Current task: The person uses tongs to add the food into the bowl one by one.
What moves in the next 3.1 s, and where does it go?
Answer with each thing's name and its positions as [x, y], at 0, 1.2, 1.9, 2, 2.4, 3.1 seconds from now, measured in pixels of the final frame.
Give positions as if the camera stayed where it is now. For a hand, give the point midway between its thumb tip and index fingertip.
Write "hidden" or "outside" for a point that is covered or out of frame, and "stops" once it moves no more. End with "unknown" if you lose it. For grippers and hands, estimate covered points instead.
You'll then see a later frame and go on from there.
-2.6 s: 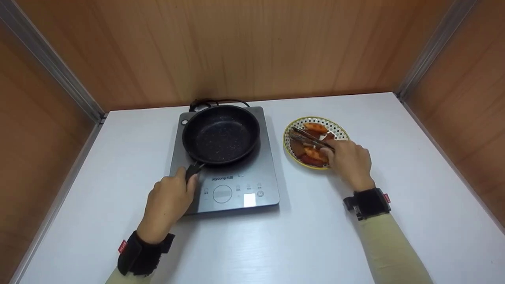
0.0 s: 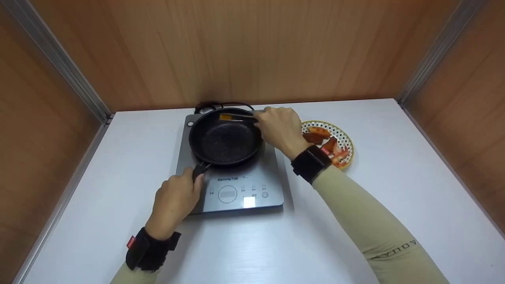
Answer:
metal tongs: [247, 118] [240, 129] [241, 127] [241, 128] [239, 129] [241, 125]
small orange food chunk: [225, 118] [220, 129] [222, 125] [223, 126] [219, 126] [217, 128]
right hand: [254, 120] [246, 127] [250, 132] stops

